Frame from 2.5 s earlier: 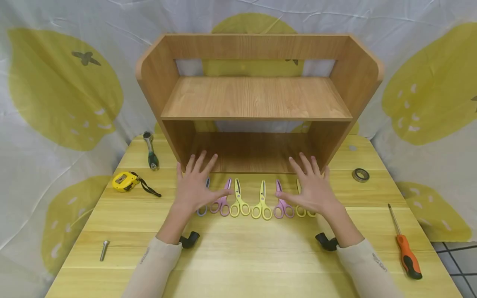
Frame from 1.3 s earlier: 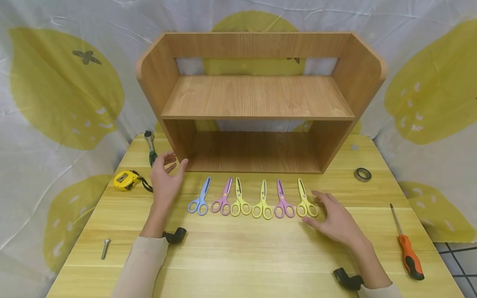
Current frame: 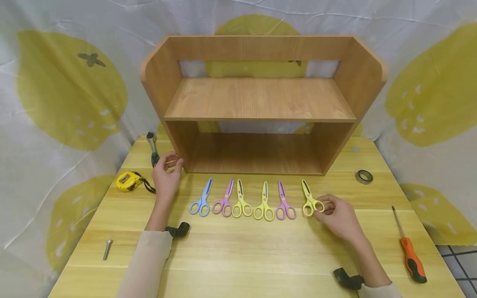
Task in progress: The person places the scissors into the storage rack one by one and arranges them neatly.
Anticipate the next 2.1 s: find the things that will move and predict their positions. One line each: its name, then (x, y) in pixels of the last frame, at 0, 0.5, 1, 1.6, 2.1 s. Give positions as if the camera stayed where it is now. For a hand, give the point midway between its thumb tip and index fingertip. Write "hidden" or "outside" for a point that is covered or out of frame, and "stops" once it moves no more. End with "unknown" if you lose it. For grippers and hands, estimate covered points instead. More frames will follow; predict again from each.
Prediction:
yellow craft scissors: (311, 200) (305, 185) (289, 138) (242, 102) (209, 95)
right hand: (312, 207) (308, 194) (291, 150) (241, 111) (205, 101)

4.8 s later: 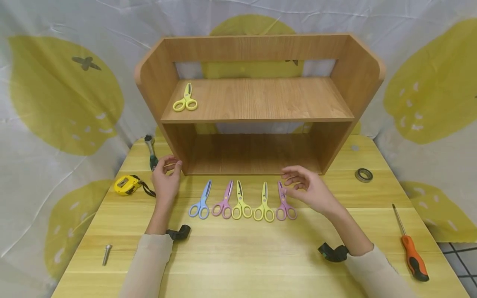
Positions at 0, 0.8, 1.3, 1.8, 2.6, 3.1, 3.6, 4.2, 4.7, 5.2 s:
pink craft scissors: (284, 204) (284, 204) (284, 204) (285, 205) (286, 201) (285, 198) (272, 181) (255, 127) (233, 101) (218, 98)
right hand: (279, 181) (287, 206) (284, 211) (283, 214) (286, 209) (288, 204) (277, 190) (257, 137) (230, 107) (215, 101)

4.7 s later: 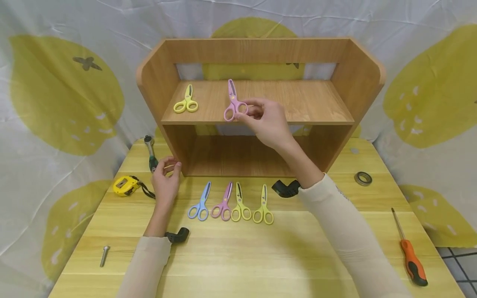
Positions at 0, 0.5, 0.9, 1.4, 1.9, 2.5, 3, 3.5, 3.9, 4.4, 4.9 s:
pink craft scissors: (235, 103) (219, 100) (213, 101) stops
right hand: (231, 109) (215, 103) (210, 105) (209, 109) (215, 105) (244, 133) (260, 171) (262, 198) (263, 205) (262, 213) (260, 216)

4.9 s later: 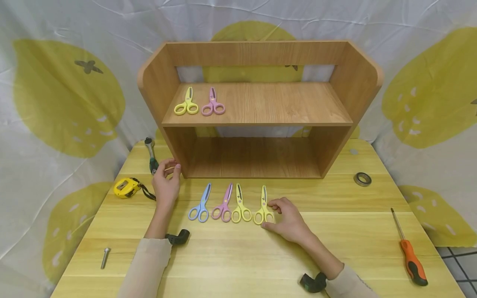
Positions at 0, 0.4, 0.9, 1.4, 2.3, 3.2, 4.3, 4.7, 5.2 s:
yellow craft scissors: (264, 208) (264, 206) (268, 203) (268, 197) (262, 135) (244, 97) (238, 102) stops
right hand: (260, 217) (262, 216) (266, 211) (268, 206) (263, 146) (242, 102) (240, 108) (255, 127) (258, 179)

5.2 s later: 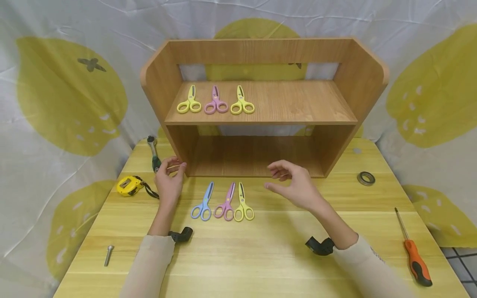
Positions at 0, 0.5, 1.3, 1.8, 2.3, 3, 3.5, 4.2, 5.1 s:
yellow craft scissors: (243, 204) (243, 204) (243, 204) (243, 205) (244, 204) (251, 199) (260, 180) (280, 119) (272, 98)
right hand: (261, 178) (253, 201) (245, 210) (241, 214) (242, 212) (250, 204) (261, 189) (281, 129) (270, 102)

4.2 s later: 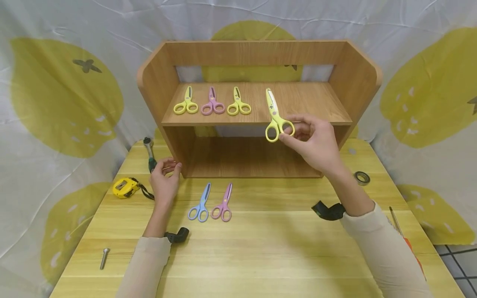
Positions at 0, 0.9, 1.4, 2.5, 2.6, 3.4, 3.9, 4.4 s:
yellow craft scissors: (277, 119) (269, 99) stops
right hand: (278, 129) (266, 103) (265, 107) (257, 168) (251, 177) (228, 210) (221, 213) (218, 215)

